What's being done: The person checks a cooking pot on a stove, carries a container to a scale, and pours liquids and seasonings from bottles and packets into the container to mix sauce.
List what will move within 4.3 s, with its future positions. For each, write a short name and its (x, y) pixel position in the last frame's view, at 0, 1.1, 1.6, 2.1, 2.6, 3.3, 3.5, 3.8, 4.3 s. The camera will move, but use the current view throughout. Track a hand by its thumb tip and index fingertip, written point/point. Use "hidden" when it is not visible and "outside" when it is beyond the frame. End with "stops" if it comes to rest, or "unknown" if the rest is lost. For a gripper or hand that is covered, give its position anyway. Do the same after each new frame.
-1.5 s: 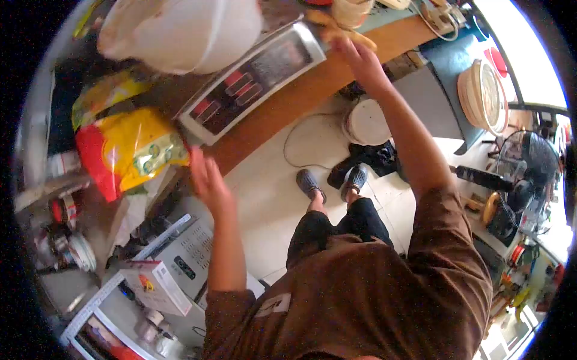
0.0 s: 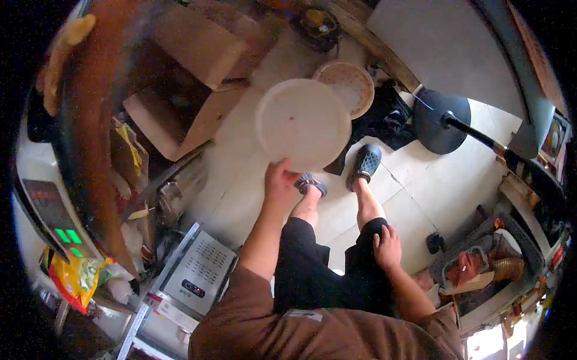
clean white plastic lid: (303, 124) (295, 106) (295, 106) (295, 106) (295, 106) (295, 106) hidden hidden hidden
sauce-stained plastic lid: (345, 88) (345, 88) (344, 89) (343, 90) (348, 90) (275, 111) (276, 111) (280, 111) (275, 109)
left hand: (287, 160)/(287, 157) (324, 114)/(321, 116) (325, 109)/(323, 111) (326, 108)/(324, 110) (337, 109)/(329, 107) (279, 145)/(278, 140) (289, 140)/(289, 137) (310, 136)/(306, 131) (327, 104)/(324, 107)
right hand: (378, 235)/(386, 226) (388, 226)/(394, 216) (392, 224)/(398, 215) (391, 221)/(397, 212) (387, 224)/(394, 215) (384, 229)/(390, 220) (385, 228)/(391, 220) (386, 228)/(392, 219) (396, 217)/(401, 208)

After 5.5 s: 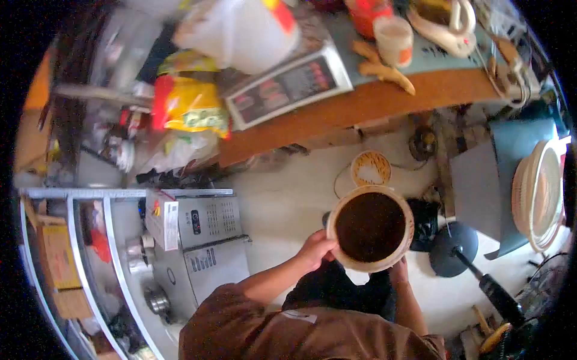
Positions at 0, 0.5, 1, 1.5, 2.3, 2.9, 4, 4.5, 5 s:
translucent tub of dark chili sauce: (370, 229) (82, 277) (61, 185) (85, 87) (97, 65) (106, 58) (109, 69) (115, 51) (115, 54)
left hand: (336, 242)/(339, 237) (172, 253)/(179, 248) (66, 172)/(74, 163) (65, 76)/(65, 83) (87, 24)/(91, 30) (93, 15)/(99, 22) (75, 34)/(83, 38) outside/(108, 6) (84, 24)/(91, 29)
right hand: (393, 253)/(391, 247) (259, 254)/(265, 225) (117, 180)/(150, 150) (126, 85)/(137, 98) (130, 82)/(128, 102) (129, 71)/(128, 93) (114, 87)/(131, 90) (123, 75)/(118, 91) (122, 67)/(138, 75)

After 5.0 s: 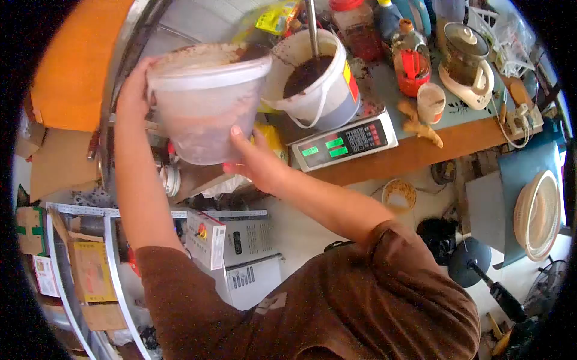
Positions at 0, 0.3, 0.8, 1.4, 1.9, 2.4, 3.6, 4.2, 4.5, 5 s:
sauce-stained plastic lid: (398, 195) (398, 195) (398, 195) (398, 195) (398, 195) (398, 195) (458, 247) (445, 208) (436, 203) (436, 204)
translucent tub of dark chili sauce: (208, 103) (201, 111) (211, 121) (270, 224) (376, 249) (381, 234) (435, 211) (429, 202) (433, 206) (433, 206)
left hand: (158, 57)/(165, 63) (143, 69)/(150, 74) (148, 97)/(160, 96) (225, 237)/(234, 229) (348, 257)/(349, 257) (363, 245)/(364, 245) (424, 218)/(423, 220) (420, 212)/(423, 214) (418, 209)/(421, 212) (405, 223)/(403, 222)
right hand: (237, 128)/(236, 130) (229, 136)/(237, 134) (246, 148)/(263, 135) (305, 259)/(328, 224) (401, 282)/(406, 277) (413, 242)/(413, 243) (458, 268)/(456, 269) (437, 223)/(439, 220) (426, 219)/(427, 213) (429, 217)/(431, 210)

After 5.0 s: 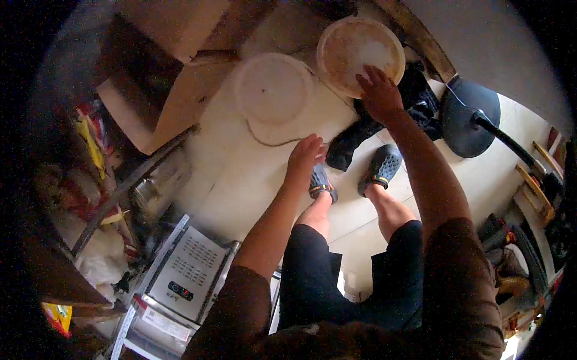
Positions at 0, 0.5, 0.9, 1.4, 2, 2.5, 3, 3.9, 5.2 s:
clean white plastic lid: (273, 89) (273, 89) (274, 89) (276, 94) (388, 56) (388, 35) (379, 53) (377, 42) (377, 42)
left hand: (318, 141)/(316, 135) (300, 169)/(298, 164) (275, 123)/(277, 122) (268, 133)/(266, 130) (349, 97)/(348, 92) (348, 63)/(345, 57) (355, 95)/(348, 90) (162, 322)/(232, 324) unknown
right hand: (363, 92)/(359, 75) (364, 69)/(359, 50) (403, 187)/(404, 165) (411, 243)/(414, 232) (405, 258)/(406, 254) (409, 257)/(412, 257) (407, 255)/(407, 255) (423, 277)/(426, 264) (409, 323)/(416, 309)

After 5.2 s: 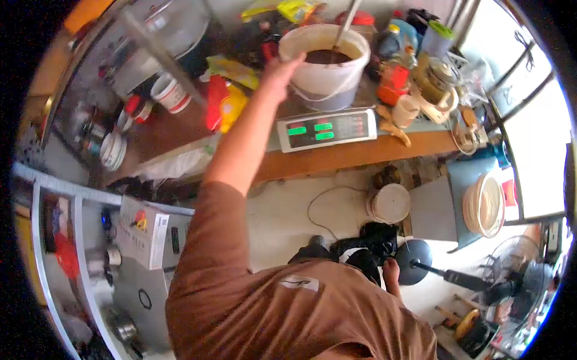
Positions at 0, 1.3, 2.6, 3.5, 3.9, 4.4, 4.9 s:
oil bottle with red-orange label: (396, 78) (405, 45) (414, 64) outside outside outside outside
left hand: (299, 55)/(293, 57) (269, 204)/(265, 200) (357, 150)/(354, 140) (268, 235)/(267, 236) (258, 227)/(256, 229) (254, 229)/(253, 231) (252, 231)/(252, 233)
right hand: (386, 262)/(387, 259) (412, 54)/(412, 50) (438, 77)/(438, 69) (359, 40)/(355, 38) (349, 41)/(348, 37) (352, 34)/(353, 31) (352, 35)/(352, 30)

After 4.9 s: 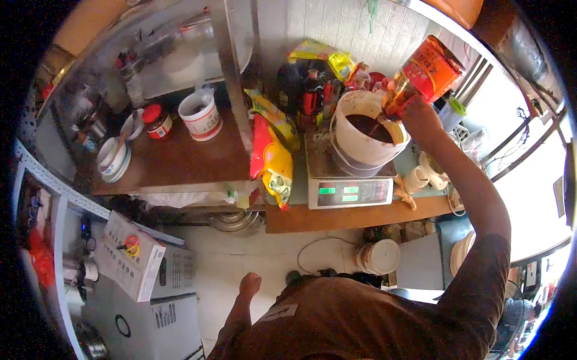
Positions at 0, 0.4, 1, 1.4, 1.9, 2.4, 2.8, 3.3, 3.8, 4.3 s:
oil bottle with red-orange label: (420, 78) (423, 78) (424, 81) (419, 80) (425, 83) (419, 80) (416, 86) (410, 88) (415, 86) (427, 88)
left hand: (259, 278)/(258, 280) (272, 281)/(269, 283) (280, 284)/(277, 287) (294, 274)/(288, 274) (312, 262)/(307, 259) (451, 150)/(467, 160) (478, 147)/(486, 205) (489, 157)/(488, 209) (482, 198)/(471, 217) (315, 64)/(317, 68)
right hand: (411, 121)/(411, 116) (417, 122)/(416, 119) (419, 123)/(417, 119) (418, 129)/(416, 125) (418, 128)/(414, 124) (400, 127)/(397, 121) (414, 127)/(411, 122) (415, 124)/(411, 118) (416, 126)/(410, 120) (422, 129)/(420, 123)

